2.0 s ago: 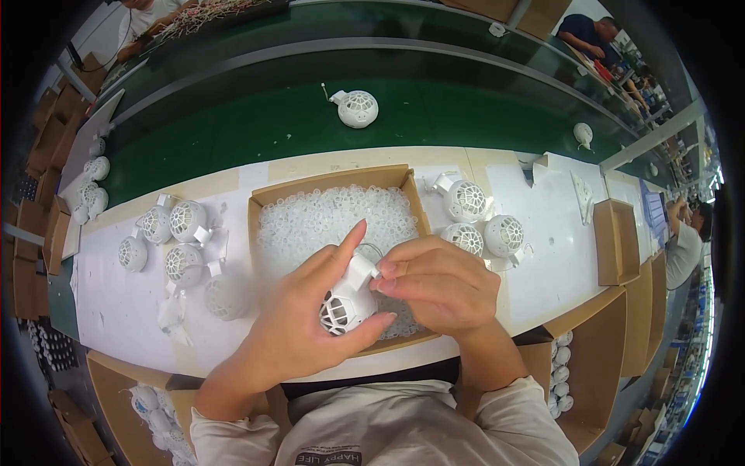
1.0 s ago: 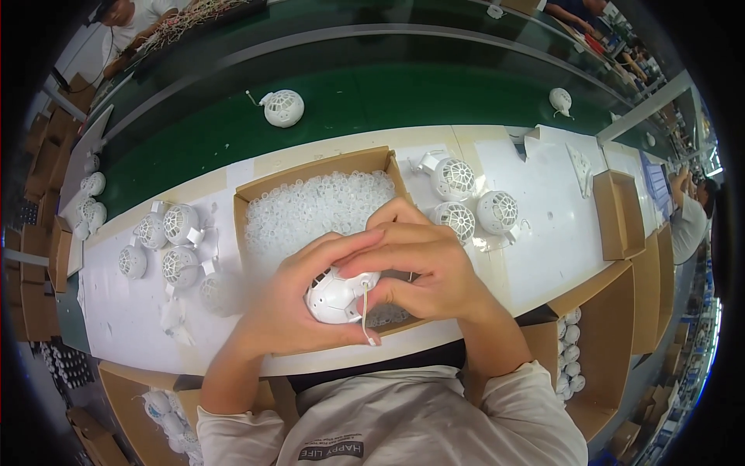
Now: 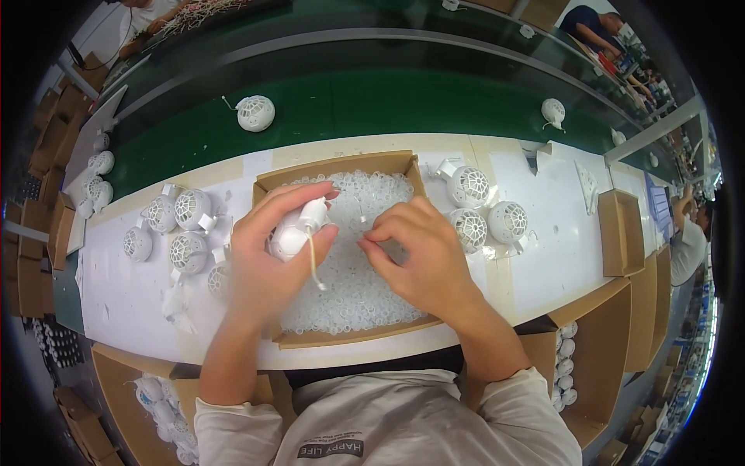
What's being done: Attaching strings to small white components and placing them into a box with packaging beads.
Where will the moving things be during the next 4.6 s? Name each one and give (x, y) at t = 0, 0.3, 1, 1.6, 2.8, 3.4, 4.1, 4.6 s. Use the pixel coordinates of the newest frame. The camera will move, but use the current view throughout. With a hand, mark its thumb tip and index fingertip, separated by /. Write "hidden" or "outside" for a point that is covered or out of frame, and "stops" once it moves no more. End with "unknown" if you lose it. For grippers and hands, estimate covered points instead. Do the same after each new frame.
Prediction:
white lattice ball with wires: (294, 236) (299, 245) (335, 283) (342, 321) hidden hidden hidden hidden
white lattice ball with wires: (255, 113) (255, 113) (255, 113) (255, 113) (255, 113) (161, 122) (354, 251) (346, 248)
left hand: (330, 234)/(322, 192) (336, 237)/(330, 197) (365, 299)/(365, 250) (349, 283)/(352, 249) (123, 248)/(114, 212) (192, 125)/(172, 95) (366, 276)/(360, 197) (360, 260)/(372, 200)
right hand: (380, 239)/(376, 241) (389, 224)/(384, 213) (377, 259)/(370, 241) (371, 281)/(372, 264) (372, 249)/(359, 238) (367, 252)/(363, 230) (412, 240)/(423, 200) (405, 242)/(415, 215)

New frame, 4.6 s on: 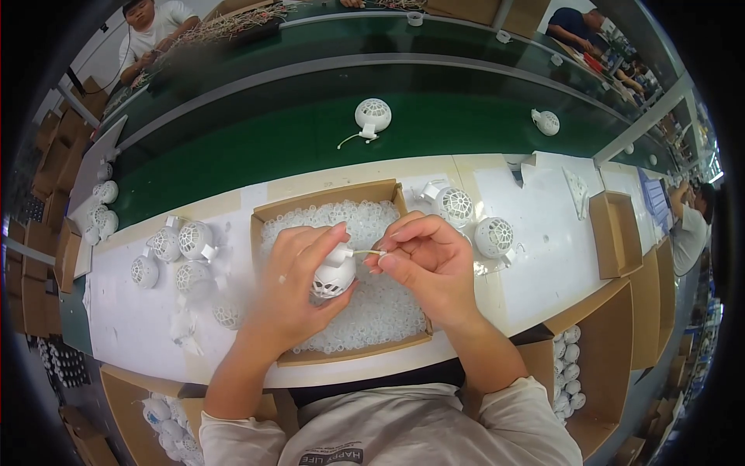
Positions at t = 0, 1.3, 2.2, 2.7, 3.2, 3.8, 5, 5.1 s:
white lattice ball with wires: (332, 273) (347, 299) (335, 295) (297, 309) (330, 307) (328, 313) hidden hidden
left hand: (348, 283)/(350, 228) (353, 301)/(358, 232) (327, 282)/(335, 214) (275, 254)/(334, 256) (330, 267)/(354, 263) (326, 271)/(337, 271) (124, 300)/(118, 275) (132, 224)/(137, 202)
right hand: (385, 264)/(392, 238) (382, 266)/(364, 259) (369, 254)/(365, 236) (367, 258)/(372, 226) (358, 282)/(365, 252) (366, 276)/(365, 257) (362, 273)/(364, 272) (366, 274)/(365, 268)

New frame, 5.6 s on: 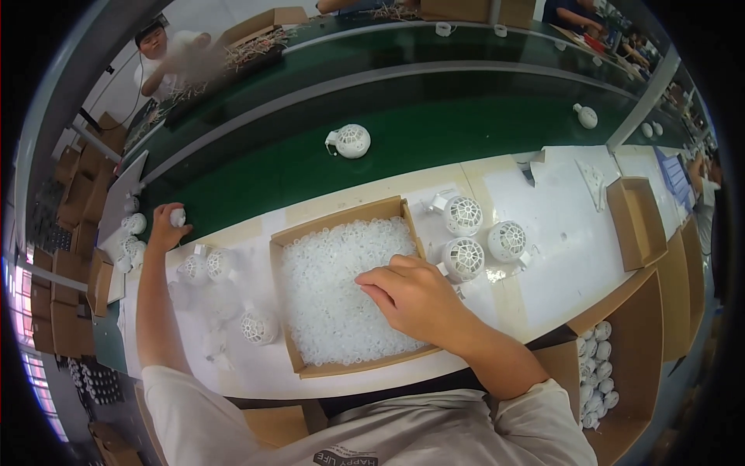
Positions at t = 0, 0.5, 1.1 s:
white lattice ball with wires: (177, 218) (180, 200) (327, 326)
left hand: (179, 229)/(175, 206) (156, 183)/(174, 177) (341, 327)/(349, 312)
right hand: (367, 288)/(363, 282) (364, 297)/(362, 291) (367, 282)/(358, 267)

